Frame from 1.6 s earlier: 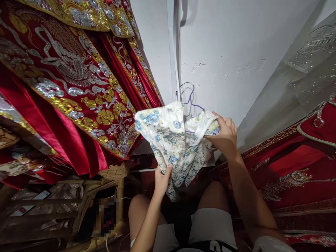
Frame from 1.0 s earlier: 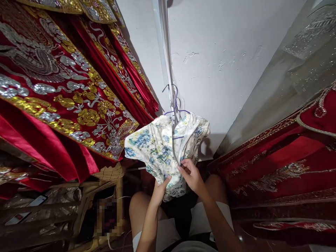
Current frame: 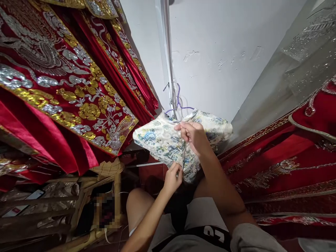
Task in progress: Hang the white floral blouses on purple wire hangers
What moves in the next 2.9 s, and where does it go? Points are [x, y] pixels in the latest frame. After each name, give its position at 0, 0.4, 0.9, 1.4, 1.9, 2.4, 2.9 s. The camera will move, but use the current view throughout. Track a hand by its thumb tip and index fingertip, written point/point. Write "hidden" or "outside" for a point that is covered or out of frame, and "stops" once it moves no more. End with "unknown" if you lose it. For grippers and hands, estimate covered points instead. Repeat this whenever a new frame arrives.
white floral blouse: [181, 143] [180, 145] [168, 141] [185, 164] [177, 174] [178, 163] [171, 161]
left hand: [181, 169]/[181, 173] [171, 131]/[173, 126] [126, 133]/[130, 129] [175, 162]/[178, 162] [173, 178]/[176, 160] [155, 164]/[148, 175] [143, 160]/[147, 159]
right hand: [180, 123]/[178, 132] [177, 125]/[173, 134] [180, 157]/[181, 164] [185, 158]/[183, 165] [176, 168]/[180, 163] [193, 136]/[186, 135] [189, 130]/[188, 132]

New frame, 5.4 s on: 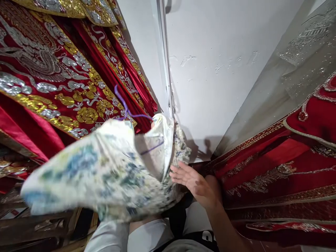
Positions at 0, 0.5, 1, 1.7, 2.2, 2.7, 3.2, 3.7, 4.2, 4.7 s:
white floral blouse: hidden hidden [164, 153] [173, 147] [175, 150] [168, 142] [178, 155] [178, 183] [182, 171] [182, 157]
right hand: [193, 190]/[177, 165] [185, 178]/[178, 182] [173, 175]/[174, 185] [175, 130]/[177, 139] [173, 130]/[173, 138] [174, 161]/[174, 168] [182, 156]/[179, 167] [179, 148]/[178, 152] [177, 147]/[174, 149] [179, 133]/[175, 132]

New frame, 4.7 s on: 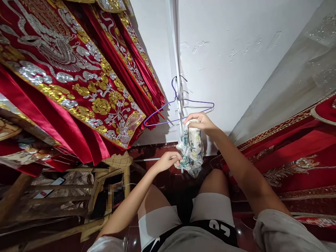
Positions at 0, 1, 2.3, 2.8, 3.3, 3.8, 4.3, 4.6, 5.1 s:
white floral blouse: [191, 149] [189, 147] [185, 141] [194, 138] [180, 143] [177, 158] [159, 171] [179, 135] [175, 142]
purple wire hanger: [178, 110] [178, 110] [178, 110] [178, 111] [178, 111] [142, 131] [168, 142] [193, 103] [179, 115]
left hand: [182, 158]/[182, 162] [180, 147]/[176, 151] [155, 120]/[158, 118] [153, 119]/[155, 117] [137, 122]/[151, 123] [144, 119]/[152, 130] [180, 126]/[185, 127] [164, 146]/[167, 145] [175, 164]/[171, 157]
right hand: [188, 125]/[184, 124] [187, 122]/[181, 121] [217, 114]/[220, 115] unknown

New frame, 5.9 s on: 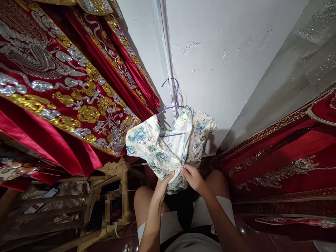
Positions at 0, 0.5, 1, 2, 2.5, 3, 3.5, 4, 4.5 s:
white floral blouse: [170, 147] [177, 138] [184, 140] [179, 136] [196, 138] [189, 169] [186, 170] [179, 156] [177, 147]
purple wire hanger: [174, 118] [174, 118] [174, 118] [174, 118] [174, 118] [174, 118] [174, 118] [174, 118] [186, 118]
left hand: [174, 172]/[171, 164] [183, 172]/[182, 172] [191, 174]/[191, 177] unknown
right hand: [180, 167]/[184, 178] [179, 169]/[181, 179] [184, 118]/[183, 128] [181, 157]/[181, 167] [189, 163]/[191, 172] [199, 150]/[187, 148] [182, 154]/[184, 153] [188, 126]/[185, 121] [195, 137]/[191, 135]

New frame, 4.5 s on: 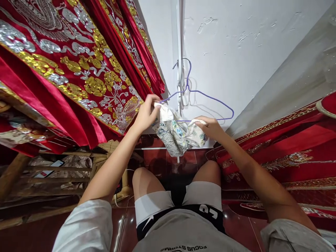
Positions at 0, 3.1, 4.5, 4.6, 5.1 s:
white floral blouse: [177, 133] [166, 133] [180, 127] [180, 128] [177, 124]
purple wire hanger: [190, 105] [177, 102] [178, 97] stops
left hand: [158, 108]/[161, 105] [157, 159]/[160, 159] [182, 153]/[183, 154] [180, 144]/[182, 141] [164, 102]/[166, 105]
right hand: [197, 125]/[193, 123] [177, 153]/[178, 161] [184, 100]/[182, 108] [182, 102]/[180, 111] [179, 118]/[178, 124]

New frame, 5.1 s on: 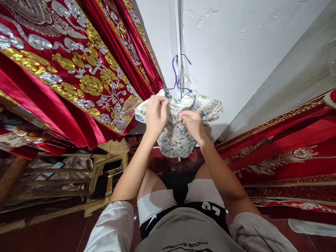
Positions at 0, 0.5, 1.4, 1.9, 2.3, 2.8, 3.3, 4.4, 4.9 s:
white floral blouse: [177, 122] [181, 120] [186, 144] [173, 140] [178, 132] [189, 129] [181, 130] [179, 125] [178, 126]
purple wire hanger: [177, 93] [177, 93] [177, 93] [177, 93] [186, 99] [179, 95] [177, 94] [202, 96] [180, 102]
right hand: [180, 116]/[179, 122] [181, 134]/[181, 140] [187, 126]/[183, 120] [195, 121]/[189, 118] [203, 118]/[204, 101] unknown

